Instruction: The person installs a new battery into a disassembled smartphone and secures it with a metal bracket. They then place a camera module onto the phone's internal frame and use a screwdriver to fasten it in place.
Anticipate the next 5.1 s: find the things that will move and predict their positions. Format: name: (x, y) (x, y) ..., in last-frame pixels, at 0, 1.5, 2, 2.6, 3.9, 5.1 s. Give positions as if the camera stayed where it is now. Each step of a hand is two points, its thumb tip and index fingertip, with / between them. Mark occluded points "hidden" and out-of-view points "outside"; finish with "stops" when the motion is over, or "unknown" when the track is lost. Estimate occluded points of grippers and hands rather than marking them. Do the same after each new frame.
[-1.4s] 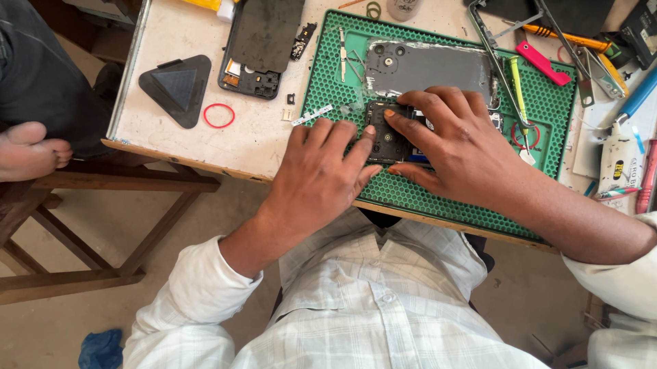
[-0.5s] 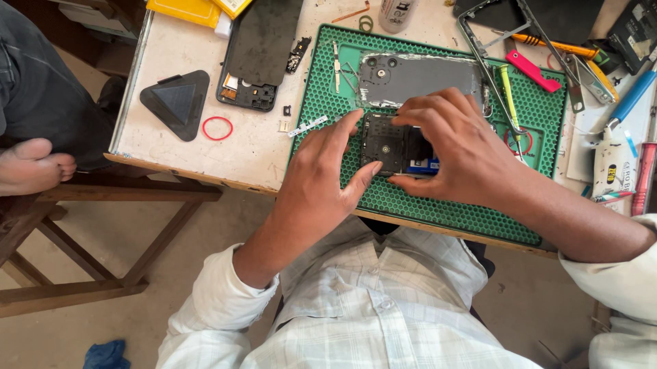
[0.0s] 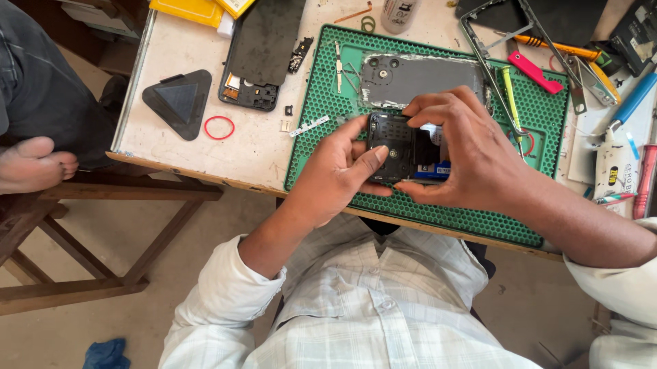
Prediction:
opened smartphone with white and blue battery: (423, 152) (428, 159) (421, 166) stops
left hand: (387, 149)/(391, 120) (377, 167)/(392, 124) (377, 156)/(394, 132) (372, 155)/(387, 142) (376, 184)/(364, 106) (375, 199)/(378, 127)
right hand: (403, 185)/(414, 117) (413, 141)/(406, 115) (409, 151)/(401, 122) (397, 183)/(395, 122) (398, 197)/(392, 113) (398, 195)/(398, 120)

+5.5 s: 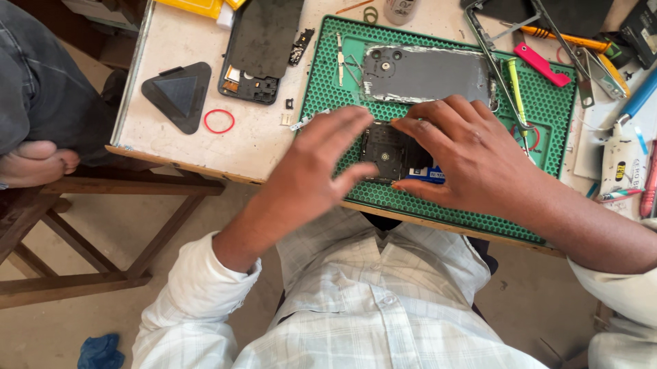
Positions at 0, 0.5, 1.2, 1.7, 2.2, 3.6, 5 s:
green precision screwdriver: (516, 92) (516, 92) (516, 92) (516, 92) (516, 92) (550, 72) (390, 122)
black phone display assembly: (260, 47) (260, 47) (268, 22) (283, 15) (288, 12) (238, 62) (238, 62)
left hand: (374, 175)/(370, 115) (283, 84)/(236, 17) (273, 58)/(271, 35) (286, 41)/(283, 43) (268, 30)/(272, 22) (355, 161)/(357, 154) (379, 132)/(360, 127)
right hand: (398, 188)/(398, 118) (402, 181)/(400, 120) (404, 180)/(399, 120) (403, 182)/(400, 122) (436, 149)/(442, 94) (545, 63)/(549, 54) (427, 111)/(406, 84)

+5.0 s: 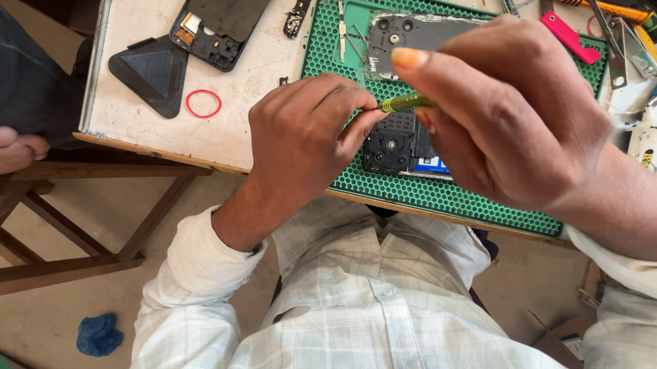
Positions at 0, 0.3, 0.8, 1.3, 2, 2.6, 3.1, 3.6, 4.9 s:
opened smartphone with white and blue battery: (419, 147) (419, 147) (419, 147) (431, 146) (426, 150) (435, 156) (439, 154) (438, 153) (442, 148)
green precision screwdriver: (404, 103) (398, 106) (413, 86) (415, 72) (405, 76) (401, 84) (401, 67) (398, 72) (394, 76)
left hand: (383, 110)/(362, 105) (383, 114)/(363, 106) (386, 106)/(367, 99) (386, 146)/(376, 96) (386, 144)/(368, 96) (398, 184)/(407, 140) (395, 172)/(403, 129) (396, 168)/(403, 129) (397, 167)/(406, 127)
right hand: (442, 87)/(421, 54) (436, 91)/(407, 66) (400, 97)/(411, 35) (411, 85)/(427, 32) (393, 96)/(403, 46) (392, 107)/(397, 61) (381, 90)/(396, 29) (376, 97)/(382, 42) (385, 92)/(379, 46)

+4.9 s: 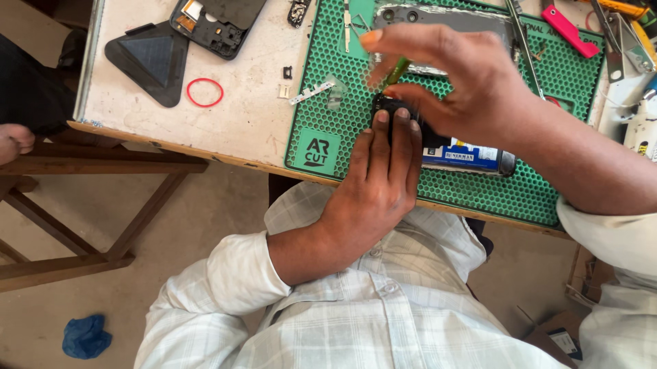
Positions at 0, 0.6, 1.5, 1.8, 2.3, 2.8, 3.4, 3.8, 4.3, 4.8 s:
green precision screwdriver: (397, 70) hidden hidden hidden hidden (576, 27) (576, 26) (574, 28) (569, 28) (567, 27)
left hand: (396, 163)/(405, 123) (466, 234)/(498, 218) (621, 324)/(640, 305) (634, 242)/(629, 235) outside (283, 54)/(277, 45) (282, 128)/(304, 109) (289, 126)/(299, 113) (293, 126)/(296, 104) (296, 105)/(296, 101)
right hand: (385, 87)/(383, 39) (539, 24)/outside (567, 30)/(585, 2) (573, 25)/outside outside (562, 21)/outside (560, 24)/(548, 11) (563, 34)/(553, 18) (556, 33)/(552, 14) (562, 27)/(555, 15)

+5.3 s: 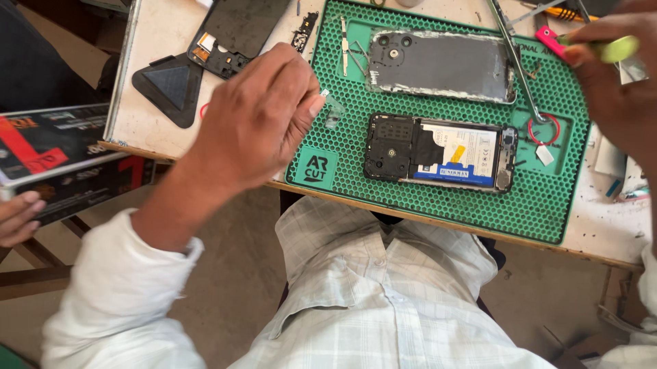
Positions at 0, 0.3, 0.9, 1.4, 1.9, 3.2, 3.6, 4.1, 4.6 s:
opened smartphone with white and blue battery: (440, 153) (440, 153) (440, 153) (440, 153) (440, 153) (426, 153) stops
green precision screwdriver: (606, 51) (559, 106) (491, 143) (453, 169) (439, 181) (444, 178) (442, 177) (450, 172) (433, 189)
left hand: (326, 95)/(303, 91) (407, 143)/(401, 130) (414, 155)/(399, 145) (417, 176)/(404, 165) (415, 184)/(410, 170) (381, 188)/(398, 166) (383, 185)/(397, 167) stops
right hand: (588, 61)/(586, 49) (597, 104)/(586, 94) (470, 155)/(488, 129) (430, 185)/(447, 133) (426, 192)/(442, 162) (432, 189)/(439, 156) (428, 190)/(436, 154) (429, 185)/(456, 146) (428, 201)/(442, 179)

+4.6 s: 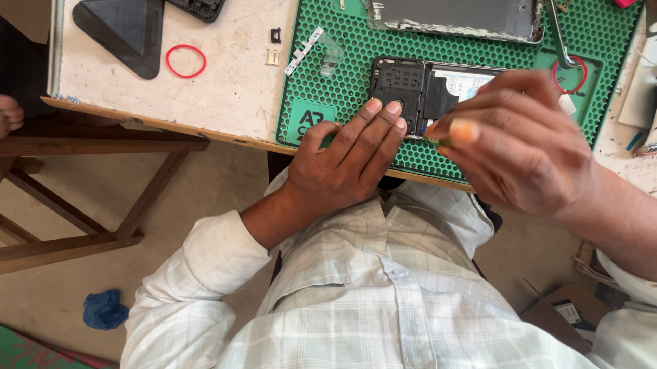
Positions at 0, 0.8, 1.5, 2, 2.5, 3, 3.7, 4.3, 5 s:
opened smartphone with white and blue battery: (439, 101) (436, 100) (430, 89) (428, 91) (424, 82) (429, 91) (449, 100) stops
green precision screwdriver: (443, 141) (449, 115) hidden hidden hidden hidden (567, 11) (562, 12) (559, 20)
left hand: (384, 137)/(399, 117) (383, 137)/(397, 117) (381, 139)/(394, 119) (381, 139)/(393, 119) (383, 142)/(391, 127) (378, 139)/(391, 122) (375, 148)/(396, 116) outside outside
right hand: (433, 157)/(457, 128) (423, 146)/(428, 107) (414, 144)/(419, 108) (412, 156)/(398, 128) (426, 159)/(406, 142) (421, 141)/(410, 126) (551, 30)/(550, 32) (536, 29)/outside (536, 30)/outside

